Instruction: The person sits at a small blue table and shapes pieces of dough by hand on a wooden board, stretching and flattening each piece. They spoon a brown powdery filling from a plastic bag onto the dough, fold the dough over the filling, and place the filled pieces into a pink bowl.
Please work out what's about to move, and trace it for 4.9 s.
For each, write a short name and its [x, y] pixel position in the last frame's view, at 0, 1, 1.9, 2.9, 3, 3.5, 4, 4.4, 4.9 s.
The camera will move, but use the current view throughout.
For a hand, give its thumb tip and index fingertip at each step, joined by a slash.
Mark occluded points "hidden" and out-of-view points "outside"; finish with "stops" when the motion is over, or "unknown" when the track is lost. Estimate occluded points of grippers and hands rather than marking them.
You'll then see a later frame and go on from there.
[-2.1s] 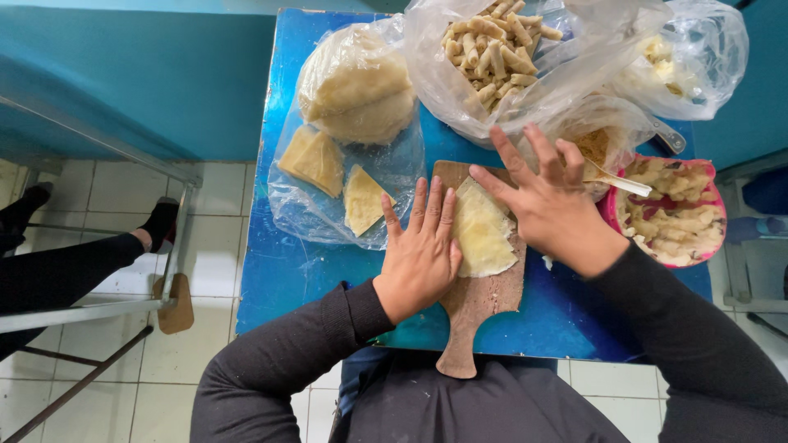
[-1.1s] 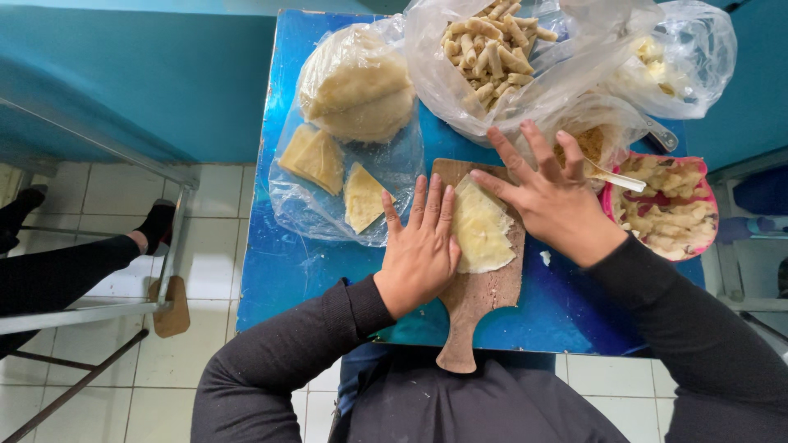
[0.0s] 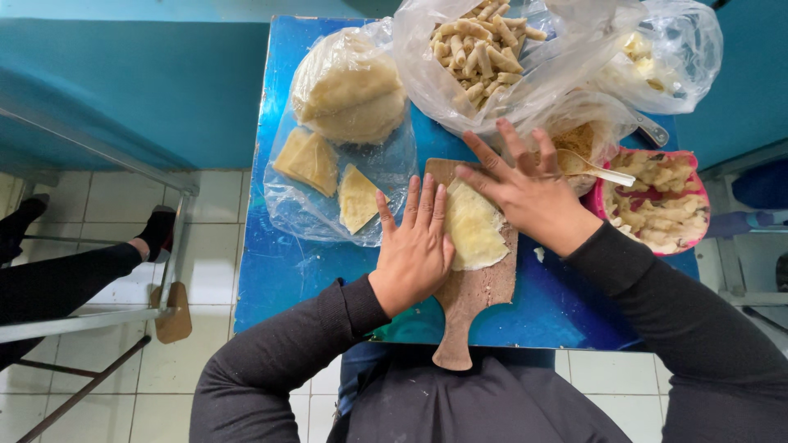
white plastic spoon: [593, 170] [593, 170] [593, 170] [593, 170] [591, 168] [592, 139] [588, 140] [588, 155] [506, 230]
left hand: [448, 237]/[439, 187] [446, 236]/[437, 185] [447, 237]/[439, 186] [447, 234]/[437, 182] [446, 234]/[436, 182] [455, 233]/[434, 187] [443, 253]/[436, 237] [446, 253]/[434, 245] [449, 249]/[440, 247]
right hand: [499, 181]/[462, 165] [538, 274]/[476, 260] [507, 186]/[482, 166] [609, 196]/[634, 156] [589, 184]/[605, 160] [598, 136]/[600, 128] [609, 128]/[601, 129] [631, 149]/[616, 149] [536, 231]/[528, 223]

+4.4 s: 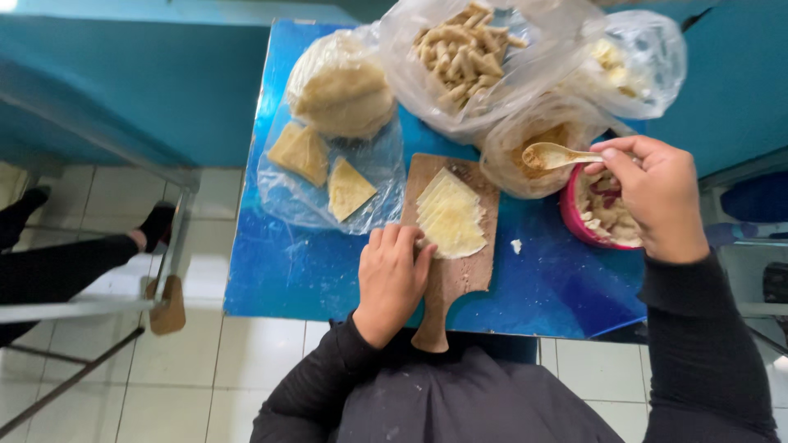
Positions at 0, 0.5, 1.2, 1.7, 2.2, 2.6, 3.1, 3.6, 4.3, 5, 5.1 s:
white plastic spoon: [566, 156] [487, 224] [554, 163] [535, 168] stops
left hand: [432, 248]/[420, 240] [435, 244]/[426, 241] [436, 240]/[434, 220] [443, 246]/[445, 208] [445, 250]/[447, 213] [445, 257]/[455, 244] [449, 252]/[451, 243] [442, 238]/[443, 230] [442, 238]/[440, 234] [435, 250]/[441, 242] [435, 252]/[441, 242]
right hand: [609, 153]/[595, 153] [517, 228]/[509, 220] [583, 202]/[579, 186] [483, 241]/[491, 233] [479, 248]/[478, 239] [478, 255]/[468, 242] [470, 253]/[473, 244] [464, 234]/[468, 230] [464, 238]/[467, 232] stops

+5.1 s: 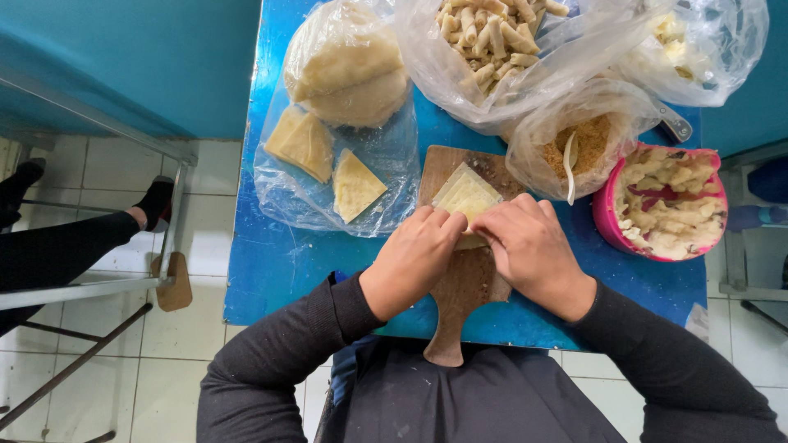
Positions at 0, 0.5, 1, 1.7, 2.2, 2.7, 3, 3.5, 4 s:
white plastic spoon: [569, 166] [569, 166] [569, 166] [569, 166] [569, 166] [569, 166] [570, 160] [602, 131] [619, 125]
thin triangular dough wrapper: [470, 229] [469, 225] [469, 220] [460, 204] [478, 195] [506, 87] hidden hidden hidden
left hand: [448, 245]/[455, 236] [450, 237]/[455, 230] [456, 228]/[455, 225] [458, 213]/[448, 196] [467, 208]/[472, 186] [473, 198]/[461, 185] [465, 214]/[445, 207] [457, 221]/[437, 213] [460, 221]/[447, 214]
right hand: [480, 236]/[479, 229] [486, 231]/[477, 220] [486, 223]/[476, 214] [488, 222]/[473, 192] [496, 192]/[489, 174] [562, 110]/[562, 85] [585, 181]/[559, 153] [594, 128]/[604, 127] [616, 117]/[622, 120]

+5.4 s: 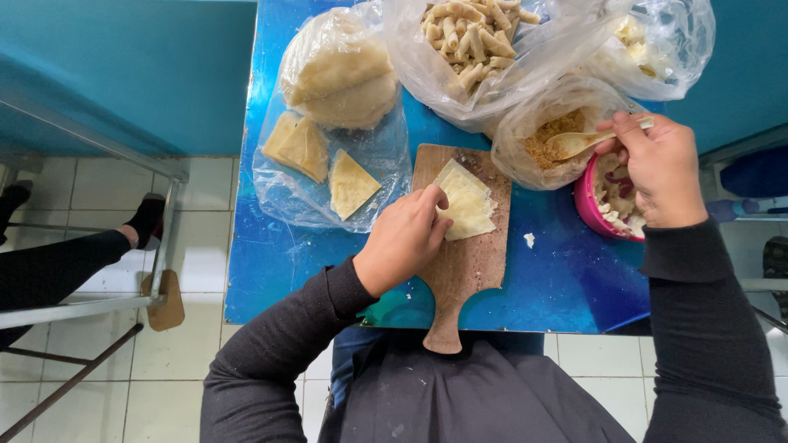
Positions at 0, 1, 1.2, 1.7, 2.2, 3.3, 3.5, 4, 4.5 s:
white plastic spoon: [591, 139] [479, 230] [477, 235] [564, 144] [563, 163] stops
left hand: [448, 222]/[441, 206] [446, 221]/[445, 201] [445, 219]/[447, 199] [454, 216]/[458, 199] [454, 223]/[468, 205] [457, 220]/[458, 208] [454, 219]/[453, 210] [448, 220]/[451, 212] [442, 223]/[446, 210]
right hand: [617, 114]/[607, 127] [484, 254]/[482, 240] [486, 262]/[478, 248] [555, 179]/[566, 155] [481, 234]/[488, 230] [482, 226]/[487, 215] [473, 224]/[482, 214] [478, 231]/[462, 217] [472, 220]/[471, 215]

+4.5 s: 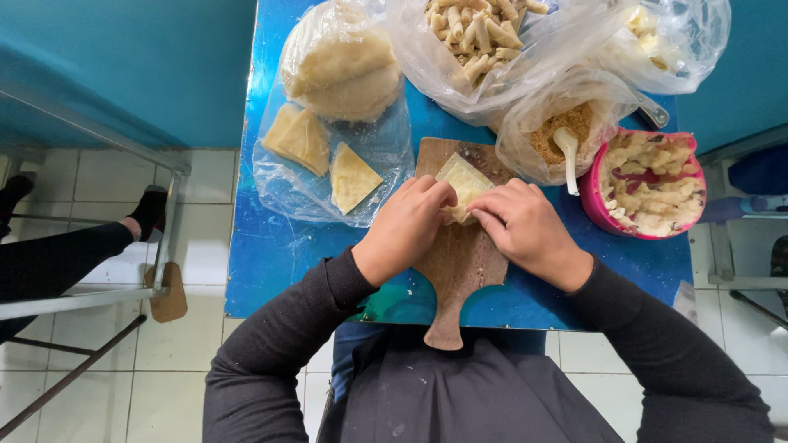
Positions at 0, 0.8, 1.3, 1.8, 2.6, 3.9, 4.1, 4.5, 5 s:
thin triangular dough wrapper: [462, 213] [462, 213] [462, 213] [464, 209] [466, 203] [461, 194] [460, 186] [473, 174] [481, 195]
left hand: [444, 218]/[449, 205] [455, 216]/[453, 204] [455, 222]/[456, 214] [455, 213]/[454, 207] [446, 215]/[452, 205] [444, 208]/[459, 185] [442, 206]/[455, 167] [454, 201]/[460, 164] [471, 202]/[476, 170]
right hand: [475, 215]/[474, 210] [472, 216]/[475, 209] [475, 225]/[473, 215] [477, 216]/[472, 210] [471, 204]/[476, 200] [478, 204]/[463, 188] [483, 203]/[466, 181] [487, 178]/[479, 160] [496, 198]/[495, 192]

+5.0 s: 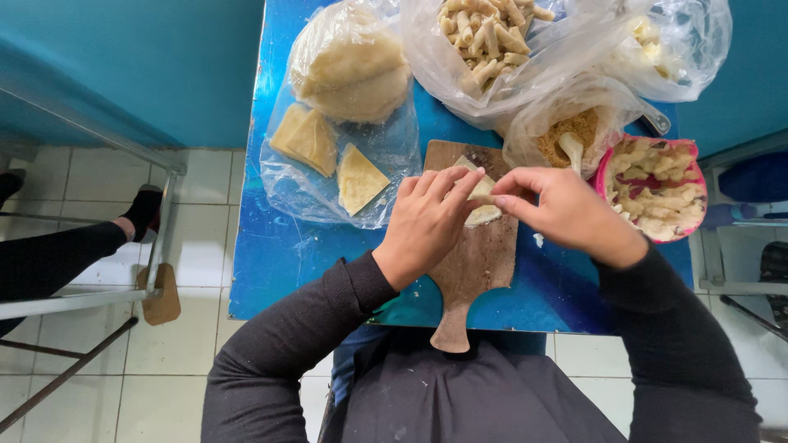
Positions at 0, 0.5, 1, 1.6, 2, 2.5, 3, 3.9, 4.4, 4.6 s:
white plastic spoon: [574, 153] [574, 153] [581, 149] [606, 142] [606, 143] [601, 149] [566, 169] [513, 201] [505, 196] [552, 178]
thin triangular dough wrapper: [484, 198] [447, 133] [441, 128] [453, 140] [483, 63] hidden hidden hidden hidden hidden
left hand: [474, 205]/[480, 173] [449, 186]/[454, 162] [447, 150]/[437, 122] [452, 136]/[439, 134] [496, 108]/[493, 64] [444, 199]/[428, 185] [446, 205]/[438, 195] [455, 216]/[453, 192] [452, 209]/[456, 182] [456, 211]/[462, 182]
right hand: [499, 202]/[497, 196] [549, 176]/[546, 149] [559, 175]/[556, 156] [612, 115]/[603, 120] [623, 117]/[608, 123] [619, 126]/[603, 132] [600, 150]/[584, 151] [525, 206]/[520, 197] [529, 201]/[518, 194] [588, 177]/[576, 173]

